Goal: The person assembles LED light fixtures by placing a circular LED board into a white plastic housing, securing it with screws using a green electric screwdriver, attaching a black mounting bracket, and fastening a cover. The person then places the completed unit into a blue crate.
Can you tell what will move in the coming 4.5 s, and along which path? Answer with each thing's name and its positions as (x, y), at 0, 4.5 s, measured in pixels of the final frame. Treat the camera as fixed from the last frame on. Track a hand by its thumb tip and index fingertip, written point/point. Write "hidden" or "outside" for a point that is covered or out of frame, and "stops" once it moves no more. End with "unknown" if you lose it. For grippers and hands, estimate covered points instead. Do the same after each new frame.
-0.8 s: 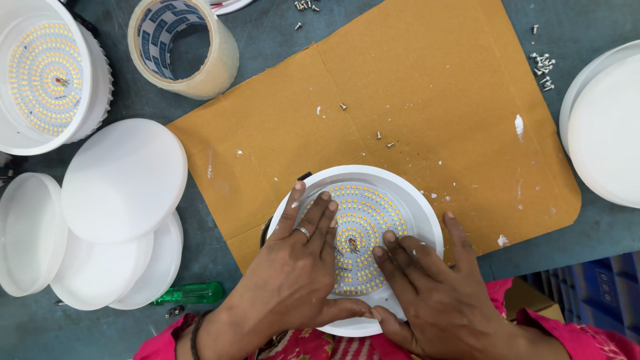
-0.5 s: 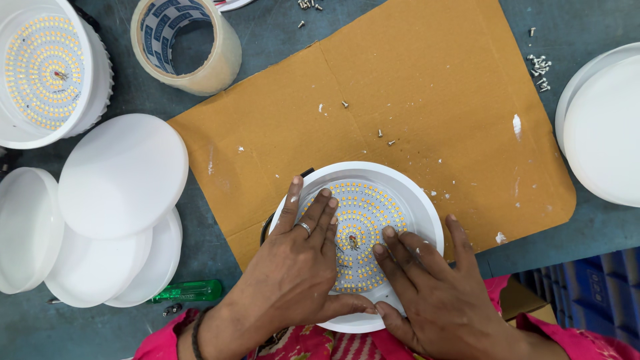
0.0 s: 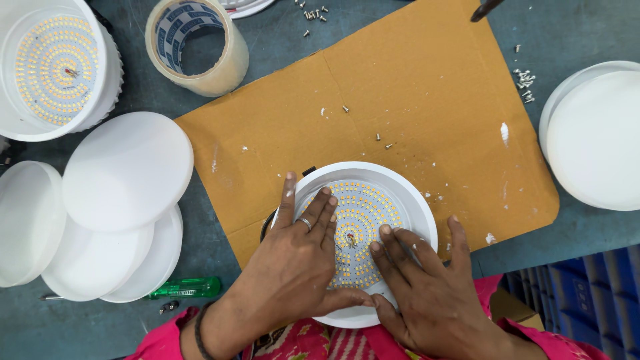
white round housing with LED board: (353, 243) (337, 209)
left hand: (369, 308)/(325, 216) (270, 196)/(250, 192)

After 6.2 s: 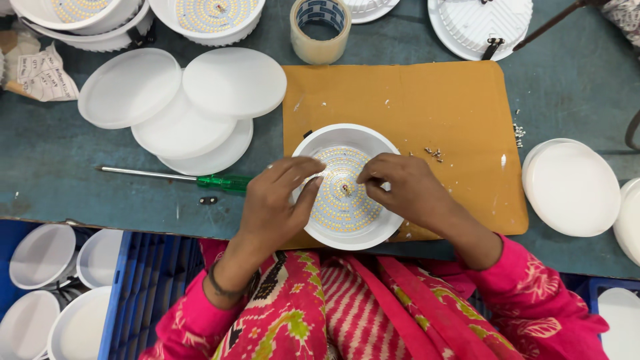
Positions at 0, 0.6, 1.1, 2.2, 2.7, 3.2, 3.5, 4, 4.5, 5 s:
white round housing with LED board: (347, 187) (350, 187) (356, 186) stops
green electric screwdriver: (555, 22) (555, 22) hidden hidden hidden (510, 98) (588, 86) (603, 74) (604, 66) (544, 35)
left hand: (316, 180)/(319, 168) (335, 173)/(341, 174) (384, 156)/(387, 156) (423, 129)/(415, 129) (388, 145)/(383, 140) (366, 124)/(366, 118) (372, 164)/(362, 155) (379, 172)/(368, 164) (381, 170)/(370, 162) (371, 182)/(364, 152)
right hand: (371, 185)/(366, 178) (459, 126)/(467, 124) (570, 67)/(592, 61) unknown

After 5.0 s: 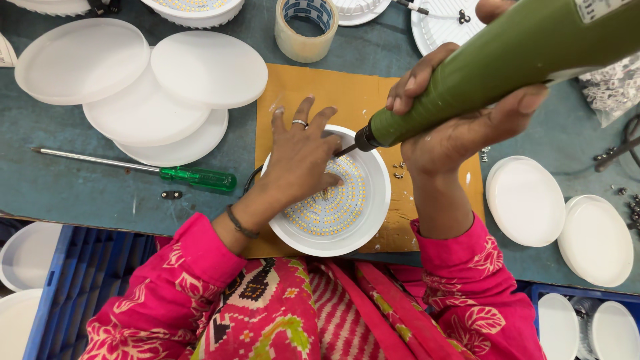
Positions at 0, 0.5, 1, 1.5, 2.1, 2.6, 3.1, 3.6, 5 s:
white round housing with LED board: (327, 191) (329, 191) (327, 190) (325, 180) (325, 180) (321, 173) (321, 175) (324, 175) (336, 185)
green electric screwdriver: (500, 62) (485, 62) (479, 63) (536, 135) (529, 139) (524, 161) (518, 168) (503, 153) (598, 152)
left hand: (338, 186)/(333, 156) (339, 185)/(334, 156) (334, 186)/(332, 155) (324, 176)/(317, 179) (333, 151)/(327, 145) (350, 205)/(342, 187) (355, 205)/(348, 190) (339, 189)/(347, 195) (332, 189)/(329, 194)
right hand: (549, 104)/(479, 27) (528, 96)/(446, 46) (532, 106)/(447, 54) outside/(530, 134) outside/(528, 136) outside/(530, 147) outside/(526, 148) (600, 202)/(524, 105) (636, 213)/(565, 109)

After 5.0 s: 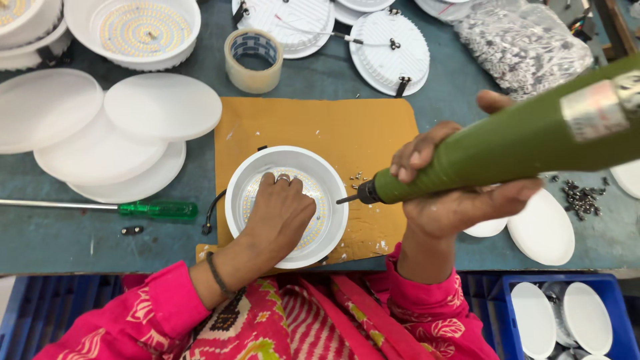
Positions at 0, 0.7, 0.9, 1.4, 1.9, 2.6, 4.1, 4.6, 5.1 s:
white round housing with LED board: (287, 206) (287, 206) (287, 206) (287, 206) (287, 206) (299, 209) stops
green electric screwdriver: (510, 145) (504, 120) (508, 127) (435, 153) (425, 155) (328, 84) (380, 100) (360, 94) (359, 92)
left hand: (296, 212)/(294, 218) (308, 210)/(301, 206) (302, 200)/(292, 200) (291, 218)/(269, 216) (294, 216)/(275, 213) (273, 215)/(267, 187) (268, 203)/(265, 171) (263, 197)/(265, 169) (266, 197)/(265, 169)
right hand: (549, 194)/(479, 112) (536, 174)/(467, 91) (550, 177)/(475, 94) (534, 202)/(428, 140) (550, 204)/(425, 138) (365, 114)/(293, 83) (445, 133)/(357, 75) (423, 119)/(344, 71) (424, 112)/(345, 67)

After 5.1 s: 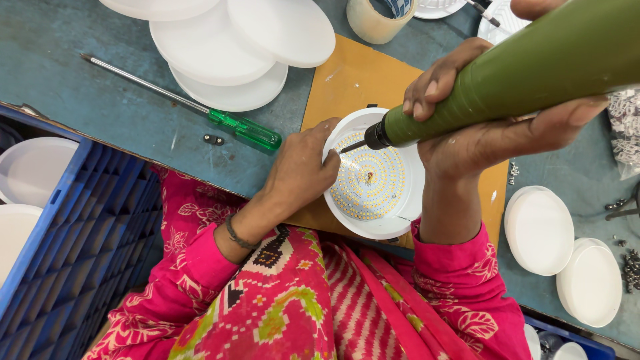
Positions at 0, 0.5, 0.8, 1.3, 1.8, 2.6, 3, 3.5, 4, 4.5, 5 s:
green electric screwdriver: (515, 72) (506, 70) (518, 81) (536, 139) (544, 129) (542, 108) (567, 183) (596, 211) (584, 235) (575, 242) (558, 213)
left hand: (332, 150)/(342, 121) (331, 152)/(340, 122) (330, 153)/(341, 123) (336, 146)/(350, 118) (337, 144)/(352, 119) (340, 147)/(356, 124) (370, 162)/(367, 162) (363, 178)/(360, 176) (389, 199)/(376, 189) (374, 207)/(360, 205) (370, 236)/(360, 202)
right hand: (597, 121)/(505, 39) (596, 113)/(464, 66) (580, 142)/(488, 37) (599, 186)/(498, 99) (617, 198)/(504, 87) (618, 169)/(508, 81) outside/(616, 196) outside/(596, 218) outside/(586, 239) outside/(615, 258) outside/(595, 178)

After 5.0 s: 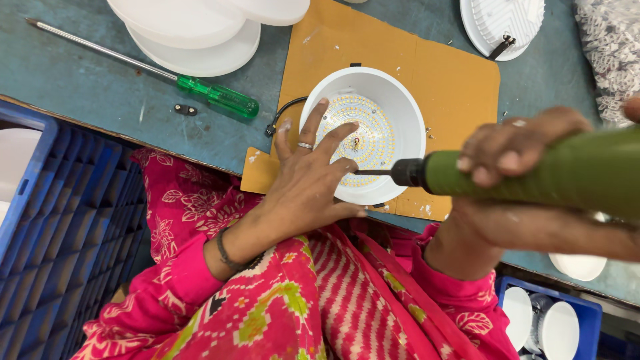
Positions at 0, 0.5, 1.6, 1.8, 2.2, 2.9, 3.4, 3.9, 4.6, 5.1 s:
white round housing with LED board: (363, 136) (358, 137) (362, 137) (364, 136) (365, 140) (369, 140) (367, 163) (374, 172) (358, 175) (334, 159)
green electric screwdriver: (545, 172) (512, 128) (519, 123) (520, 120) (520, 128) (543, 125) (585, 87) (587, 112) (634, 62) (524, 50)
left hand: (359, 214)/(346, 180) (324, 188)/(331, 166) (365, 196)/(364, 151) (360, 201)/(359, 159) (366, 202)/(354, 172) (334, 153)/(332, 86) (364, 111)/(374, 102) (362, 112)/(369, 110) (363, 119)/(367, 111) (331, 119)/(329, 107)
right hand: outside/(582, 131) (634, 189)/(513, 88) (634, 166)/(485, 103) (626, 204)/(485, 93) (625, 163)/(487, 95) outside/(600, 51) outside/(600, 46) outside outside/(559, 44) (557, 100)/(469, 36)

